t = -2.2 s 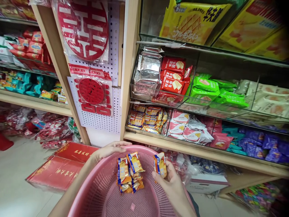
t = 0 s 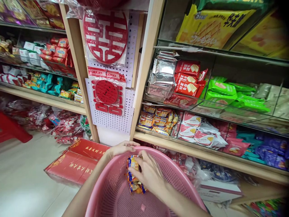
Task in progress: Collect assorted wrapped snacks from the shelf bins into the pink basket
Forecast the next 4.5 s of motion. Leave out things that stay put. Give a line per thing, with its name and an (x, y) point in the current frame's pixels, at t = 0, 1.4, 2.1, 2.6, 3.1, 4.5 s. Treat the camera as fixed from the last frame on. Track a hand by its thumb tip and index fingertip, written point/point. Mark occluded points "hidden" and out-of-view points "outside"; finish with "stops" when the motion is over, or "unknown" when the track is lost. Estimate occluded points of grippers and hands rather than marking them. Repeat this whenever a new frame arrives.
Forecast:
left hand: (136, 151)/(141, 146) (137, 151)/(141, 146) (135, 153)/(141, 146) (135, 146)/(143, 145) (135, 145)/(142, 144) (135, 149)/(142, 146)
right hand: (131, 167)/(133, 162) (128, 168)/(132, 158) (126, 167)/(136, 150) (130, 160)/(138, 146) (130, 160)/(137, 147) (151, 175)/(149, 158)

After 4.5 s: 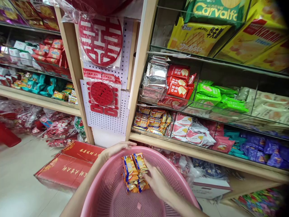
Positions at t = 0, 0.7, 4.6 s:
pink plastic basket: (136, 189) (137, 188) (148, 171)
left hand: (130, 150)/(137, 147) (130, 149)/(137, 146) (145, 150)/(151, 145)
right hand: (146, 175)/(144, 158) (133, 158)/(141, 151) (218, 171)/(214, 166)

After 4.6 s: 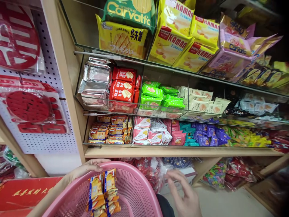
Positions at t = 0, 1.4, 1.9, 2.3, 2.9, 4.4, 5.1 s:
pink plastic basket: (104, 199) hidden outside outside outside outside outside
white and pink snack packet: hidden (164, 130) (124, 213) outside outside outside (116, 210)
right hand: (170, 174)/(167, 169) (174, 135)/(174, 135) (127, 197)/(128, 200) outside outside outside (118, 213)/(119, 202)

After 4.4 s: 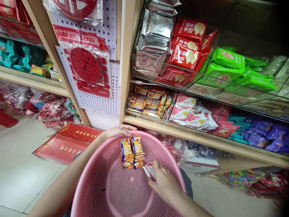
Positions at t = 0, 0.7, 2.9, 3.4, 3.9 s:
pink plastic basket: (129, 178) (128, 178) (131, 166) (132, 164) (131, 163)
white and pink snack packet: (149, 171) (145, 164) (149, 164) stops
right hand: (154, 177)/(152, 170) (146, 166)/(147, 159) (202, 110)/(198, 112) (195, 99)/(192, 105) (203, 100)/(204, 103)

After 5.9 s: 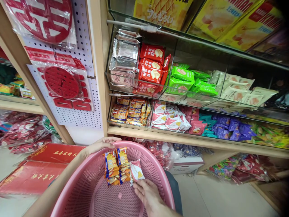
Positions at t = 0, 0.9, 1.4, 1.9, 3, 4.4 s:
pink plastic basket: (115, 186) (117, 177) (118, 174) hidden (116, 184) (117, 180)
white and pink snack packet: (174, 124) (174, 124) (174, 124) (175, 122) (137, 166) (140, 167)
right hand: (136, 177)/(140, 181) (166, 143)/(165, 146) (173, 125)/(172, 117) (175, 127)/(175, 124) (138, 165)/(138, 157) (138, 204)/(133, 185)

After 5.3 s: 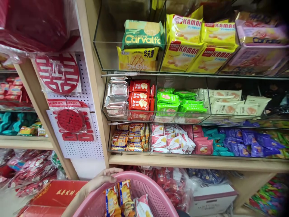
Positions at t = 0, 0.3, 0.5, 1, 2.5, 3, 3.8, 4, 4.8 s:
pink plastic basket: (126, 202) (127, 193) (129, 195) (126, 204) outside outside (121, 216) (121, 213) hidden
white and pink snack packet: (174, 143) (174, 143) (174, 143) hidden (144, 202) (140, 204) (140, 200) (140, 199) (139, 204)

